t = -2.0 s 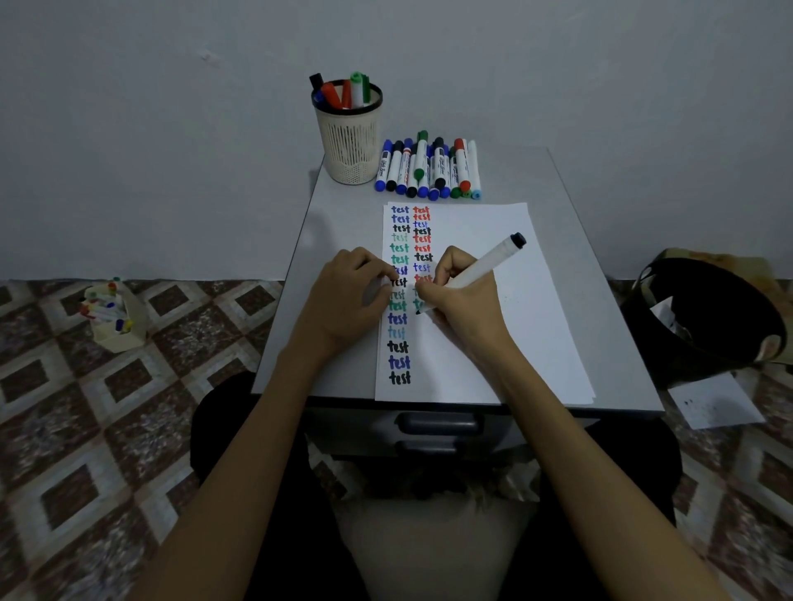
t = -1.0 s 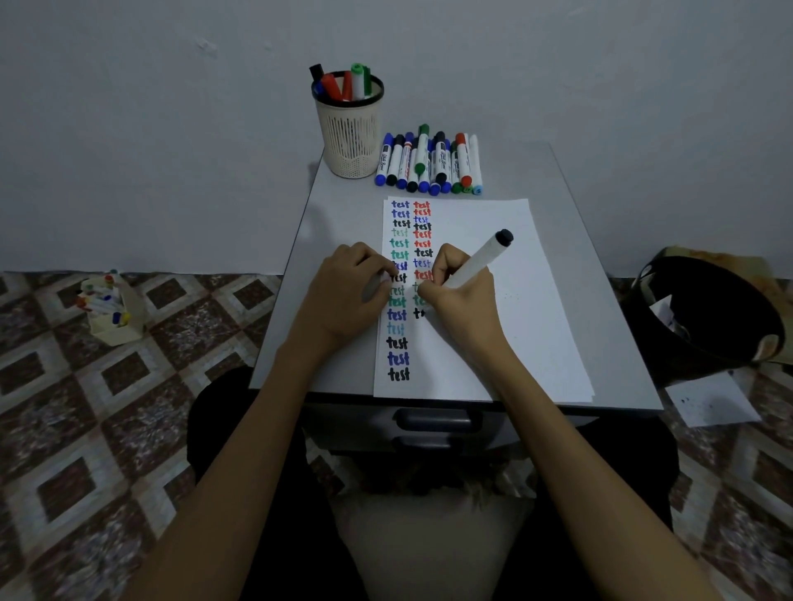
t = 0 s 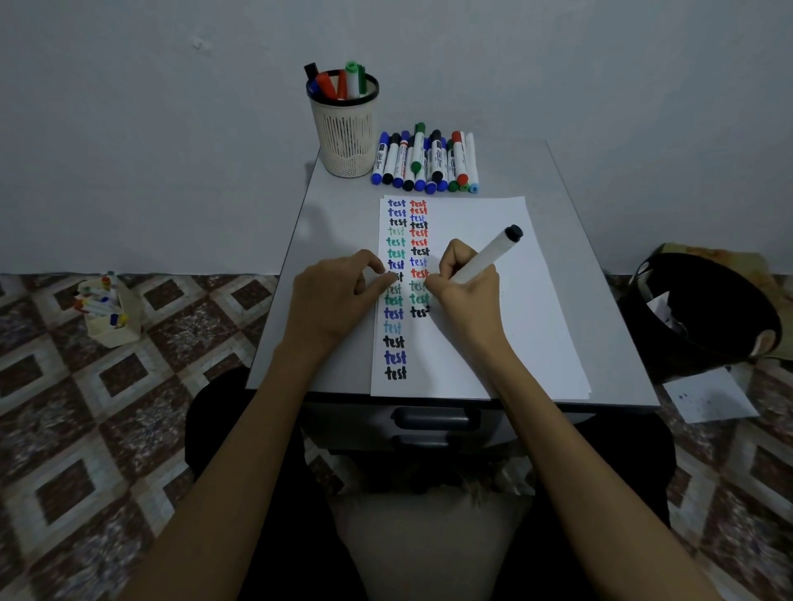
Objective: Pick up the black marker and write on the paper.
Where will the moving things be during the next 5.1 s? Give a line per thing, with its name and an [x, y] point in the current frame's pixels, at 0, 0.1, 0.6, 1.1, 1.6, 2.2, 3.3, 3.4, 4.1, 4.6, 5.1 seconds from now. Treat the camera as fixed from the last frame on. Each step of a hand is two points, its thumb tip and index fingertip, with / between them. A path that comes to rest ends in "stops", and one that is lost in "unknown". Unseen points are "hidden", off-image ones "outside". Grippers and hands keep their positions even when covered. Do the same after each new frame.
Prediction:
black marker: [478, 264] [473, 265] [496, 265] [499, 270] [475, 268] [452, 267] [438, 256] [436, 248] [404, 224] [393, 27] [357, 55]
black marker cap: hidden hidden hidden hidden [376, 261] [379, 264] [377, 257] [374, 254] [379, 182] outside [356, 20]
left hand: [395, 274]/[376, 271] [395, 273]/[374, 272] [376, 252]/[368, 268] [370, 266]/[387, 240] [377, 264]/[380, 248] [376, 270]/[379, 252] [382, 268]/[379, 240] [379, 267]/[377, 240] [377, 260]/[360, 231] [387, 268]/[368, 233] [386, 267]/[368, 234]
right hand: [430, 282]/[449, 285] [425, 282]/[444, 286] [435, 257]/[455, 266] [437, 253]/[456, 264] [435, 261]/[439, 253] [424, 268]/[438, 259] [435, 256]/[435, 245] [439, 247]/[440, 238] [386, 223]/[395, 208] [388, 27]/[401, 23] [360, 66]/outside

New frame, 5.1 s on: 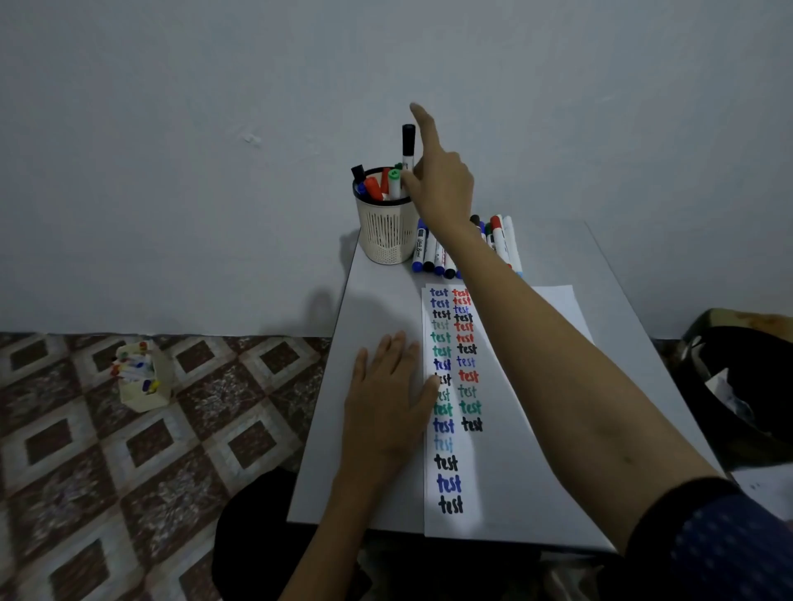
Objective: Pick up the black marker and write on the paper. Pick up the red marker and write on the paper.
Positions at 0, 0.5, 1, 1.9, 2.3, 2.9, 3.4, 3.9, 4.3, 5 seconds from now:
black marker: [408, 167] [409, 176] [411, 185] stops
black marker cap: [408, 139] [409, 161] [411, 182] stops
red marker: [501, 244] [501, 244] [501, 242] [496, 371] [489, 370] [481, 373] [530, 343] [523, 397] [520, 400] [513, 405]
red marker cap: [496, 222] [496, 222] [497, 220] [441, 384] [438, 391] [434, 401] [407, 380] [410, 388] stops
left hand: [435, 375]/[413, 332] [435, 375]/[413, 333] [437, 376]/[413, 333] [473, 392]/[456, 340] [466, 398]/[462, 375] [464, 398]/[458, 376] [430, 372]/[427, 355] [434, 385]/[430, 379] stops
right hand: [406, 169]/[417, 110] [407, 174]/[407, 144] [506, 247]/[508, 239] [470, 358]/[481, 357] [457, 360]/[473, 360] [445, 362]/[471, 363] [503, 318]/[492, 307] [468, 398]/[489, 402] [465, 405]/[488, 409] [461, 409]/[487, 414]

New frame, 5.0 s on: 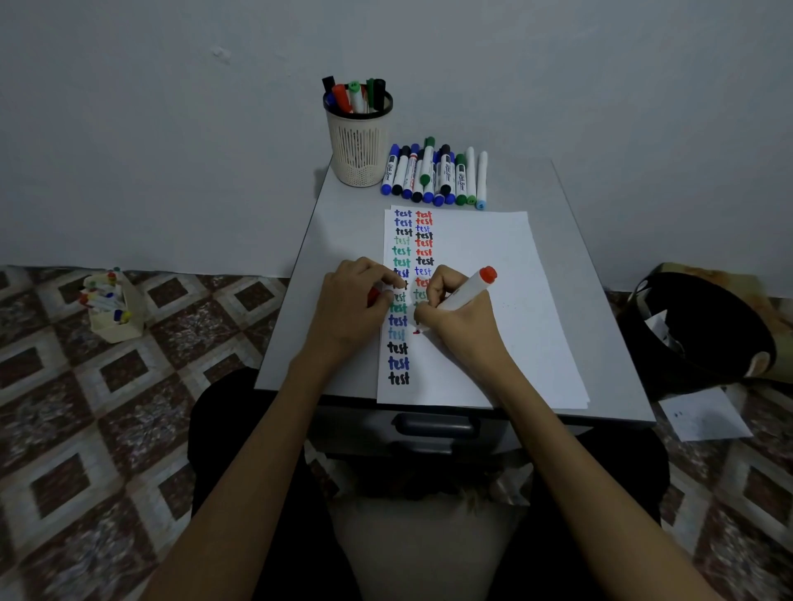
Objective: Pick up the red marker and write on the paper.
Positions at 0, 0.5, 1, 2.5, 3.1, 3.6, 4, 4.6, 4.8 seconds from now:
red marker: [460, 297] [468, 295] [468, 296] [473, 281] [444, 282] [436, 285] [431, 283] [411, 178] [420, 64]
red marker cap: [373, 295] [373, 295] [373, 295] [371, 288] [392, 280] [382, 280] [381, 275] [394, 140] [423, 23]
left hand: [390, 291]/[392, 285] [392, 291]/[392, 284] [393, 290]/[392, 283] [381, 287]/[383, 273] [384, 280]/[390, 258] [384, 290]/[387, 264] [385, 284]/[386, 257] [372, 270]/[360, 245] [375, 270]/[366, 251]
right hand: [416, 306]/[438, 307] [421, 308]/[441, 309] [425, 305]/[445, 308] [447, 277]/[450, 271] [438, 278]/[446, 276] [435, 287]/[444, 283] [429, 282]/[442, 285] [403, 173]/[407, 129] [427, 69]/[433, 3]

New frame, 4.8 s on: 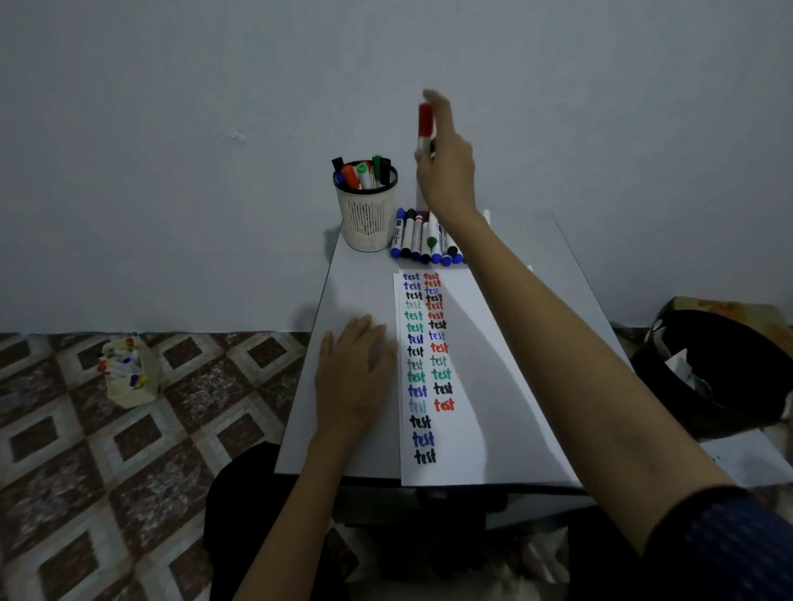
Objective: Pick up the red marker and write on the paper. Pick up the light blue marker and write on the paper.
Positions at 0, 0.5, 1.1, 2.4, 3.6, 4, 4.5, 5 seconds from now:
red marker: [424, 154] [389, 150] [389, 178] stops
red marker cap: [425, 120] [390, 126] [389, 174] stops
light blue marker: [487, 217] [487, 217] [486, 236] [463, 344] [518, 367] [494, 369] stops
left hand: [390, 338]/[379, 317] [397, 342]/[390, 319] [396, 342]/[389, 320] [434, 370]/[435, 347] [414, 358]/[410, 333] stops
right hand: [429, 150]/[431, 95] [397, 148]/[392, 120] [496, 240]/[494, 238] [432, 341]/[462, 340] [444, 369]/[466, 372] [435, 384]/[454, 387] stops

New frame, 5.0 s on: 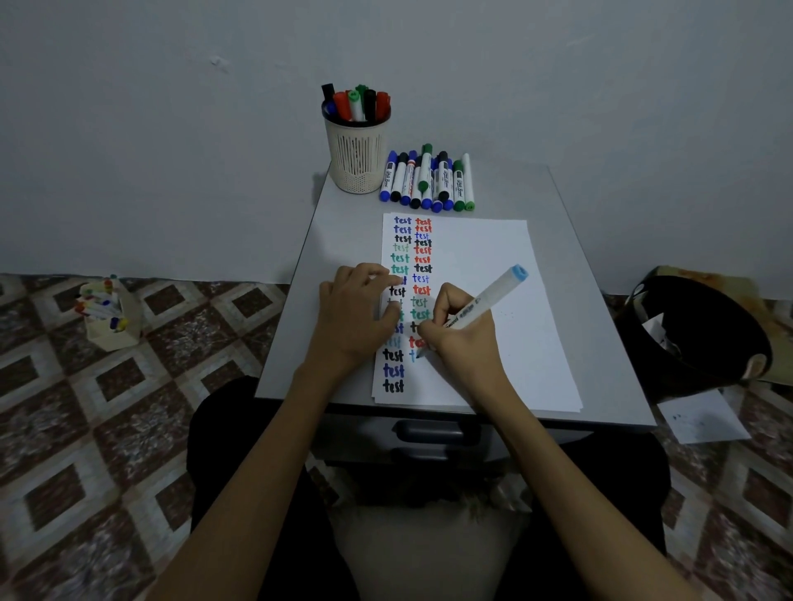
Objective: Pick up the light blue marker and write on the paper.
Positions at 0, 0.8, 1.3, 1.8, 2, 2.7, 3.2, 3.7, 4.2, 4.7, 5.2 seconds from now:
light blue marker: [476, 309] [480, 308] [483, 309] [507, 319] [495, 301] [475, 292] [449, 292] [444, 279] [420, 222] [399, 12] [372, 79]
white marker cap: hidden hidden hidden hidden [368, 273] [381, 285] [383, 296] [375, 285] [381, 182] [386, 94] hidden
left hand: [396, 302]/[396, 278] [396, 303]/[396, 279] [396, 302]/[396, 278] [362, 277]/[373, 250] [386, 288]/[356, 250] [389, 296]/[393, 271] [386, 297]/[392, 289] [379, 285]/[384, 275] [370, 269]/[360, 239] [384, 284]/[381, 253] [384, 287]/[387, 254]
right hand: [423, 323]/[440, 327] [426, 325]/[447, 330] [431, 322]/[451, 325] [444, 292]/[467, 300] [465, 287]/[462, 275] [450, 290]/[460, 288] [430, 290]/[443, 288] [443, 267]/[429, 281] [420, 235]/[407, 210] [402, 34]/outside [386, 95]/[378, 77]

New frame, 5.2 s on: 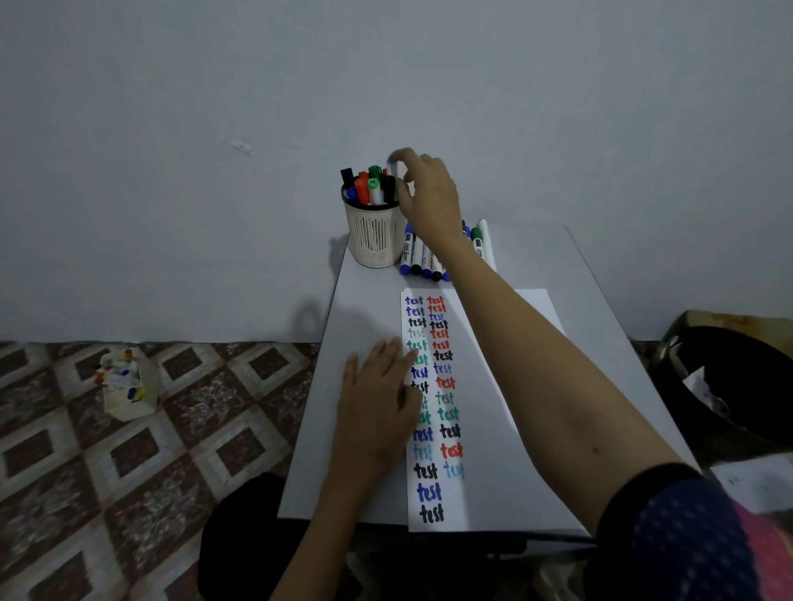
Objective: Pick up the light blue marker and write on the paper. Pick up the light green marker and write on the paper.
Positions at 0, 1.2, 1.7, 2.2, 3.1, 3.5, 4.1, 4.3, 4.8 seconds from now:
light green marker: [488, 245] [554, 239] [465, 354] [462, 341] [556, 405] [522, 410] [515, 419] [520, 418] [523, 423]
white paper sheet with writing: [487, 401] [487, 401] [487, 401] [511, 423] [485, 403] [513, 392] stops
left hand: [413, 380]/[412, 338] [415, 371]/[411, 330] [444, 386]/[442, 369] [438, 388]/[433, 352] [424, 391]/[423, 360] [428, 393]/[422, 361] [420, 383]/[411, 348] [420, 383]/[413, 353] [421, 382]/[417, 356]
right hand: [404, 178]/[395, 162] [579, 213]/[563, 227] [448, 338]/[465, 339] [446, 332]/[465, 325] [500, 395]/[506, 384] [447, 414]/[476, 421] [450, 427]/[477, 436] [452, 424]/[482, 434] [457, 432]/[488, 441]

